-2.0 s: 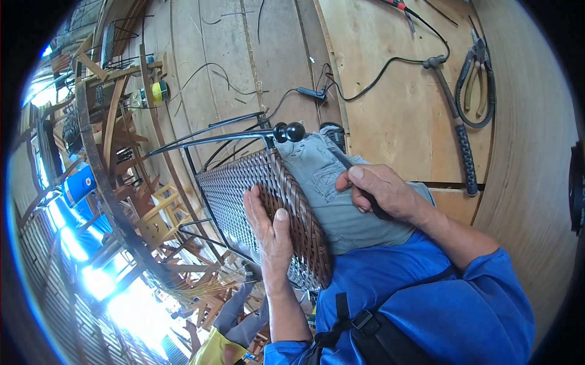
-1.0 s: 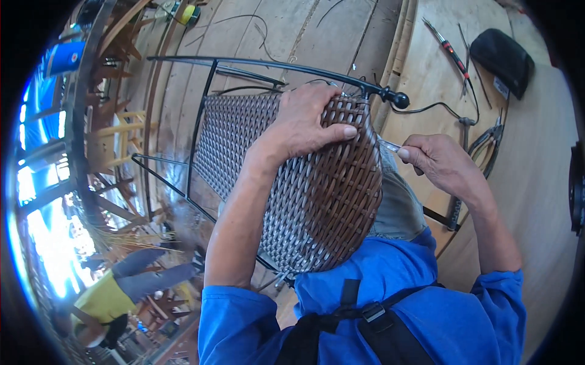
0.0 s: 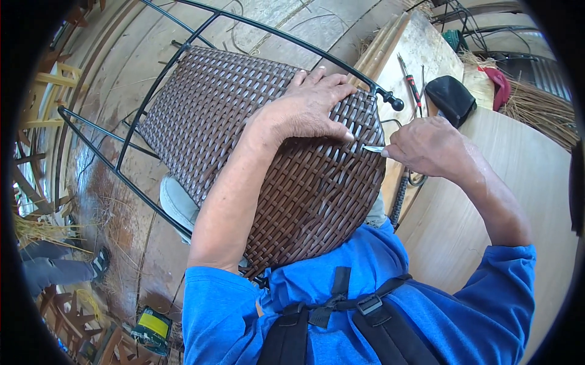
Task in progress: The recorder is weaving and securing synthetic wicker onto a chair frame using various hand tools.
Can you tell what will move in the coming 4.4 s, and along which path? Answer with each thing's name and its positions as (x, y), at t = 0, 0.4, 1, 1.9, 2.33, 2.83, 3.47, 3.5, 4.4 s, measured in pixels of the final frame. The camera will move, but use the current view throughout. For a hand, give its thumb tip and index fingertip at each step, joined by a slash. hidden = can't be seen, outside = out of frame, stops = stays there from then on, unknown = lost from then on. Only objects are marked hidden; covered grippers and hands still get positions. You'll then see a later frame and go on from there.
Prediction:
brown wicker chair with black metal frame: (247, 137) (251, 132) (258, 129) (294, 132) (302, 130) (302, 130) (270, 167) (269, 169) (297, 139)
small black-handled knife: (377, 150) (376, 142) (372, 140) (373, 125) (375, 125) (371, 120) hidden hidden hidden
left hand: (346, 136)/(350, 88) (357, 146)/(354, 83) (357, 142)/(359, 84) (357, 125)/(350, 91) (358, 124)/(352, 91) (360, 125)/(351, 92) (374, 127)/(352, 99) (375, 128)/(352, 99) (368, 121)/(346, 94)
right hand: (390, 152)/(408, 150) (387, 142)/(404, 136) (381, 144)/(390, 150) (385, 133)/(393, 143) (387, 130)/(394, 138) (381, 125)/(385, 138) (376, 103)/(368, 126) stops

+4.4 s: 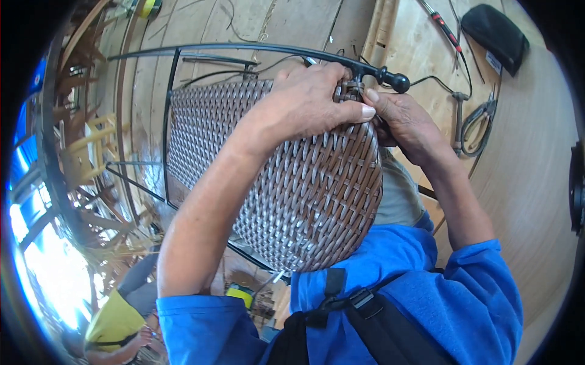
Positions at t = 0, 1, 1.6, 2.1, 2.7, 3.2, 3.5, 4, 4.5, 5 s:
brown wicker chair with black metal frame: (279, 164) (289, 149) (287, 178) (263, 132) (262, 126) (260, 123) (254, 123) (254, 116) (260, 128) (270, 197)
small black-handled knife: hidden hidden (444, 159) (358, 175) (368, 153) (353, 166) (346, 166) (359, 168) (428, 145) (421, 183)
left hand: (365, 113)/(336, 77) (359, 120)/(332, 92) (375, 94)/(347, 91) (387, 91)/(369, 76) (387, 81)/(370, 73) (391, 86)/(378, 79) (395, 79)/(380, 68) (392, 80)/(376, 71) (389, 87)/(363, 73) (252, 186)/(253, 170)
right hand: (370, 87)/(367, 122) (358, 102)/(341, 122) (437, 176)/(429, 139) (378, 190)/(393, 178) (388, 170)/(402, 161) (378, 168)/(370, 156) (371, 166)/(362, 156) (387, 167)/(379, 161) (425, 156)/(431, 151) (414, 164)/(412, 163)

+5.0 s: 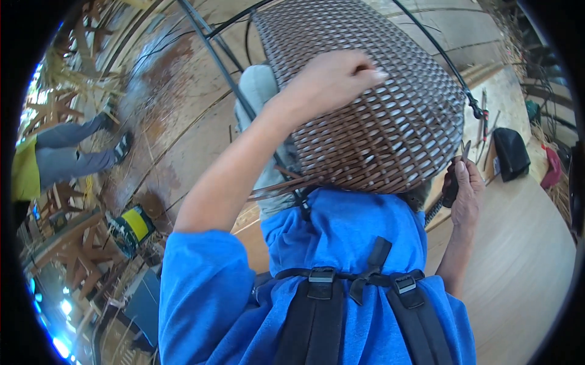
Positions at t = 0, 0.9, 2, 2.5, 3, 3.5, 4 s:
brown wicker chair with black metal frame: (366, 100) (359, 100) (316, 101) (313, 58) (430, 101) (528, 143) (451, 51)
small black-handled knife: (454, 178) (438, 180) hidden hidden hidden hidden hidden
left hand: (381, 78)/(367, 74) (286, 189)/(275, 183) (219, 226)/(209, 230) (81, 57)/(87, 133) unknown
right hand: (461, 160)/(453, 162) (459, 141)/(458, 142) (430, 121)/(438, 128) (373, 157)/(375, 171) (353, 163)/(349, 168) (418, 150)/(410, 156) (429, 162)/(422, 159)

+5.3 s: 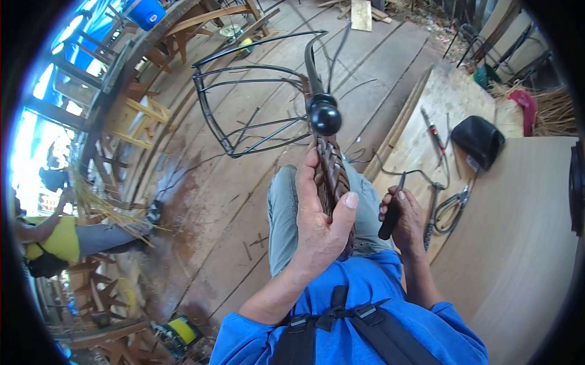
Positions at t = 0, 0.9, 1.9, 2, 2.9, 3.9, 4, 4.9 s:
brown wicker chair with black metal frame: (329, 169) (327, 151) (315, 149) (318, 147) (296, 173) (272, 143) (276, 143) (286, 134)
small black-handled knife: (393, 212) (412, 218) (423, 214) (423, 214) hidden hidden hidden hidden
red and black soldering iron: (434, 132) (434, 132) (434, 132) (433, 131) (542, 151) hidden outside hidden
left hand: (352, 196)/(315, 150) (286, 92)/(282, 83) (251, 114)/(270, 115) (265, 121)/(280, 121) (321, 112)/(327, 128) (327, 134)/(332, 157) (316, 163)/(334, 169) (359, 101)/(372, 90)
right hand: (401, 191)/(390, 190) (402, 229)/(404, 226) (442, 156)/(445, 152) (441, 154)/(444, 150) (542, 168)/(533, 156) unknown

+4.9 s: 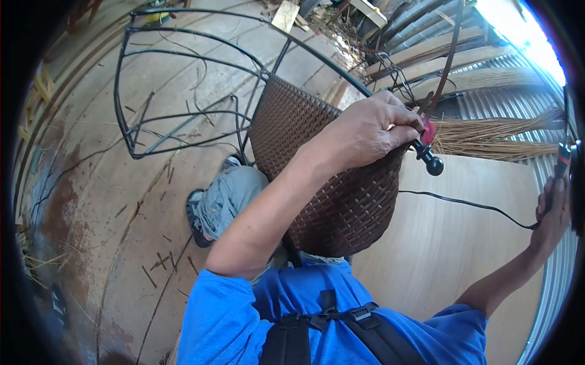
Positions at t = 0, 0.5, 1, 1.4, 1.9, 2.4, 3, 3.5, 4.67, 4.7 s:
brown wicker chair with black metal frame: (306, 137) (307, 157) (305, 160) (310, 156) (318, 181) (309, 180) (304, 172) (307, 173) (299, 152) (298, 151)
red and black soldering iron: (562, 164) (539, 183) (546, 164) (545, 167) (540, 130) (404, 92) (423, 77) (451, 117) (426, 117) (424, 116)
left hand: (411, 135)/(416, 128) (396, 141)/(400, 139) (402, 126)/(403, 120) (406, 131)/(408, 127) (391, 166)/(380, 129) (386, 172)/(381, 132) (394, 175)/(382, 138) (389, 170)/(380, 132) (392, 176)/(377, 129) (391, 177)/(377, 129)
right hand: (557, 183)/(556, 173) (549, 207)/(549, 181) unknown

